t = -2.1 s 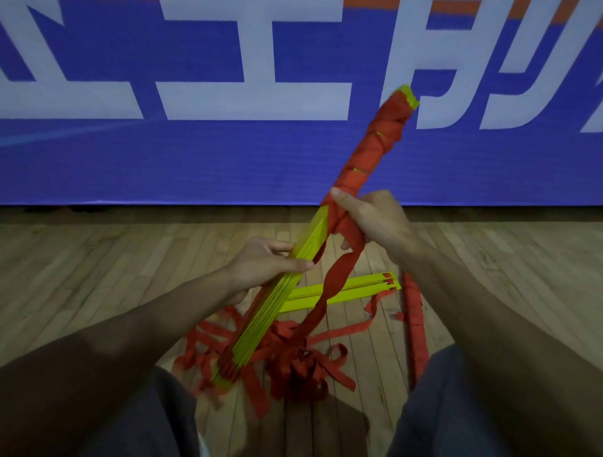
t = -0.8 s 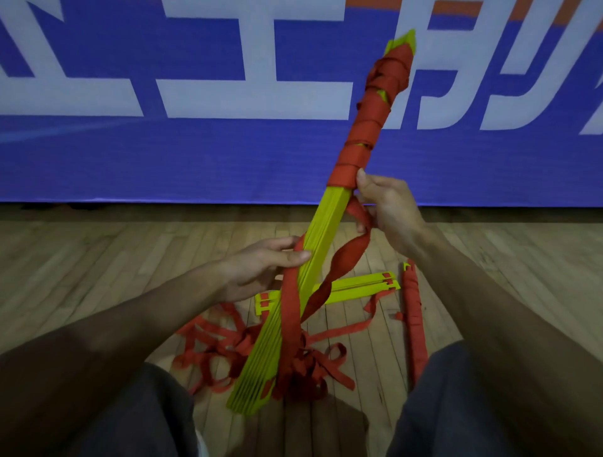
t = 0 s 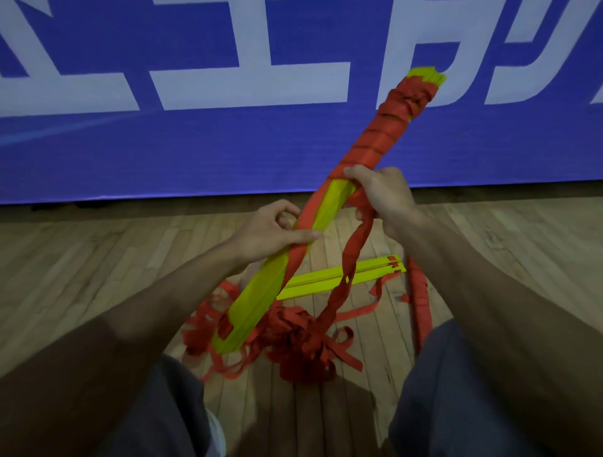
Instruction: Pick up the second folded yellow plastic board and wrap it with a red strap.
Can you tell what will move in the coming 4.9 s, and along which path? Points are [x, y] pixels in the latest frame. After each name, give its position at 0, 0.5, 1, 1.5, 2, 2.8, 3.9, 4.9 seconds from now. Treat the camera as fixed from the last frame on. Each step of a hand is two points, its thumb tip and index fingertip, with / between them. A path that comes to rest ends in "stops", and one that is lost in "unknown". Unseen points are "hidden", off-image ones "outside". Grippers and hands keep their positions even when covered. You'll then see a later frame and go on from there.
folded yellow plastic slat bundle: [328, 205] [322, 215] [322, 192] [321, 221] [299, 198] [329, 208] [319, 191] [326, 186]
long red strap: [353, 250] [355, 237] [363, 243] [364, 262] [354, 255] [354, 261] [360, 248] [352, 240]
left hand: [321, 231]/[306, 221] [313, 204]/[341, 225] [315, 240]/[325, 231] [316, 248]/[313, 235] [305, 226]/[295, 208] [306, 205]/[315, 207] [311, 231]/[315, 210] [309, 220]/[317, 216]
right hand: [343, 168]/[345, 188] [363, 143]/[344, 161] [353, 158]/[331, 175] [353, 197]/[331, 211] [319, 184]/[316, 208] [328, 165]/[330, 190] [334, 164]/[331, 206] [351, 139]/[327, 183]

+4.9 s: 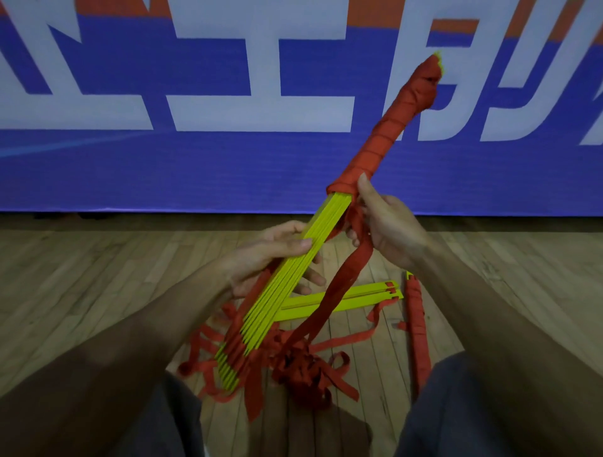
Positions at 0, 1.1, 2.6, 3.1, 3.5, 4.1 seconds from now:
folded yellow plastic slat bundle: [330, 215] [346, 222] [341, 212] [359, 205] [352, 205] [345, 208]
left hand: [313, 246]/[320, 242] [320, 238]/[326, 228] [325, 269]/[308, 247] [330, 252]/[333, 238] [327, 270]/[344, 257] [315, 262]/[311, 237]
right hand: [355, 173]/[331, 211] [358, 194]/[347, 212] [327, 199]/[332, 226] [352, 190]/[345, 204] [352, 187]/[333, 204] [330, 197]/[330, 232]

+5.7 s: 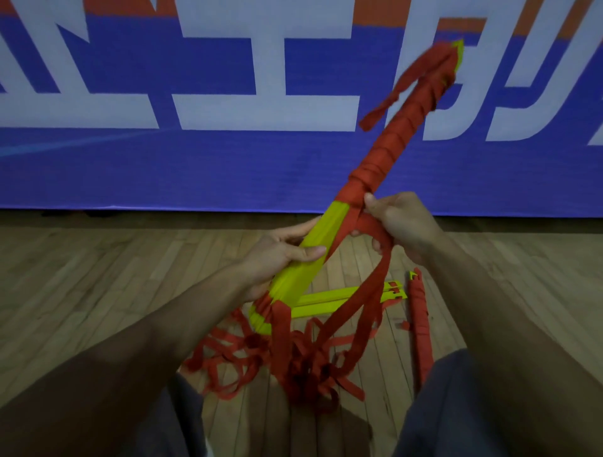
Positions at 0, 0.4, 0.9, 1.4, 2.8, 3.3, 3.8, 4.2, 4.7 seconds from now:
folded yellow plastic slat bundle: [351, 196] [367, 201] [368, 195] [356, 193] [367, 183] [353, 192] [347, 190] [349, 186] [291, 199]
long red strap: [374, 281] [357, 279] [361, 269] [362, 249] [372, 269] [364, 287] [354, 284] [351, 277] [323, 305]
left hand: [328, 255]/[332, 219] [344, 265]/[341, 216] [322, 231]/[335, 230] [329, 257]/[339, 256] [327, 237]/[336, 249] [310, 244]/[324, 254] [335, 255]/[334, 237] [332, 243]/[335, 229] [274, 169]/[314, 178]
right hand: [362, 195]/[354, 223] [342, 200]/[351, 224] [367, 178]/[365, 195] [358, 176]/[343, 201] [378, 186]/[349, 207] [356, 197]/[348, 225] [332, 208]/[337, 231] [336, 216]/[339, 224] [296, 258]/[285, 251]

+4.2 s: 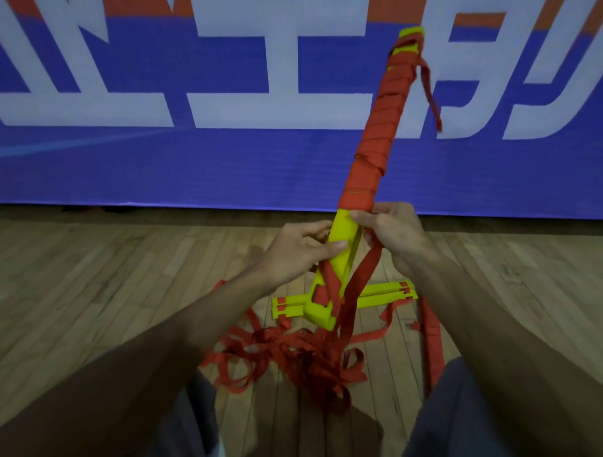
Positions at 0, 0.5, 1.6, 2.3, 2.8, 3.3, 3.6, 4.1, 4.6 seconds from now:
folded yellow plastic slat bundle: [362, 184] [305, 197] [301, 221] [294, 209] [284, 199] [293, 197] [293, 197] [293, 200] [281, 195]
long red strap: [363, 275] [336, 302] [344, 301] [326, 298] [347, 304] [353, 293] [350, 308] [357, 319] [351, 313]
left hand: [344, 240]/[348, 227] [288, 167]/[328, 176] [295, 194]/[288, 189] [289, 191]/[315, 185] [296, 193]/[295, 188] [284, 181]/[288, 180] [287, 175]/[310, 170] [303, 197]/[308, 188] [301, 194]/[287, 185]
right hand: [349, 214]/[351, 222] [309, 254]/[299, 247] [302, 273]/[313, 274] [301, 283]/[300, 286] [313, 262]/[326, 280] [304, 267]/[318, 270] [314, 278]/[320, 279] [309, 282]/[337, 288] [294, 266]/[322, 265]

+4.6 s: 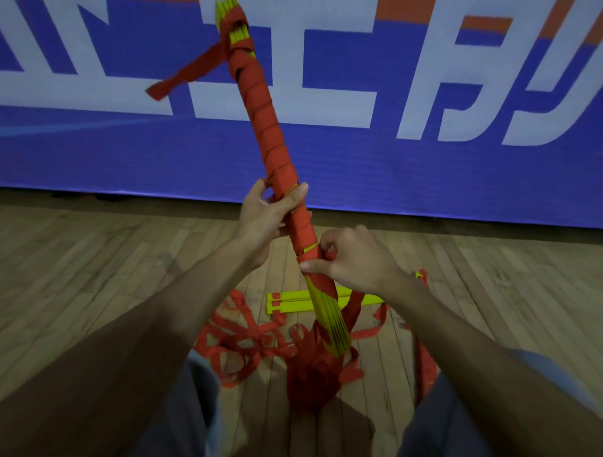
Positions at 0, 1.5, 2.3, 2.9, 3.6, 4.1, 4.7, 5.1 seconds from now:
folded yellow plastic slat bundle: [286, 188] [287, 197] [293, 182] [281, 186] [302, 169] [292, 186] [284, 172] [285, 161]
long red strap: [352, 311] [349, 314] [341, 299] [345, 307] [358, 335] [352, 310] [346, 308] [359, 299]
left hand: [307, 189]/[292, 179] [298, 187]/[267, 169] [277, 150]/[316, 156] [296, 179]/[291, 182] [295, 161]/[320, 159] [301, 171]/[313, 175] [301, 181]/[291, 175] [280, 153]/[315, 151]
right hand: [296, 261]/[324, 262] [297, 266]/[333, 277] [308, 261]/[313, 265] [301, 253]/[326, 277] [334, 270]/[326, 272] [304, 269]/[330, 286] [298, 280]/[312, 273] [317, 269]/[305, 264]

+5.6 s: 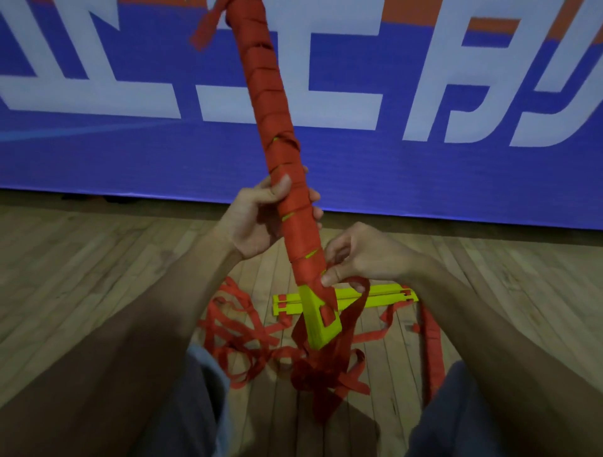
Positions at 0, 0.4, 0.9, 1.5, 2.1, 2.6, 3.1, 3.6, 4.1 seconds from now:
folded yellow plastic slat bundle: [285, 170] [265, 165] [288, 160] [298, 157] [290, 154] [313, 150] [313, 158] [304, 186] [343, 195]
long red strap: [352, 313] [358, 308] [371, 308] [351, 298] [350, 309] [353, 316] [365, 310] [347, 316] [378, 299]
left hand: [300, 184]/[312, 174] [294, 178]/[283, 178] [283, 168]/[288, 163] [303, 175]/[321, 164] [308, 182]/[303, 170] [302, 169]/[318, 164] [322, 193]/[327, 183] [327, 206]/[318, 207] [309, 215]/[294, 183]
right hand: [318, 282]/[328, 275] [318, 255]/[328, 266] [321, 242]/[326, 247] [316, 261]/[316, 269] [301, 257]/[318, 271] [331, 262]/[315, 262] [331, 277]/[334, 272] [301, 280]/[319, 281] [350, 224]/[338, 233]

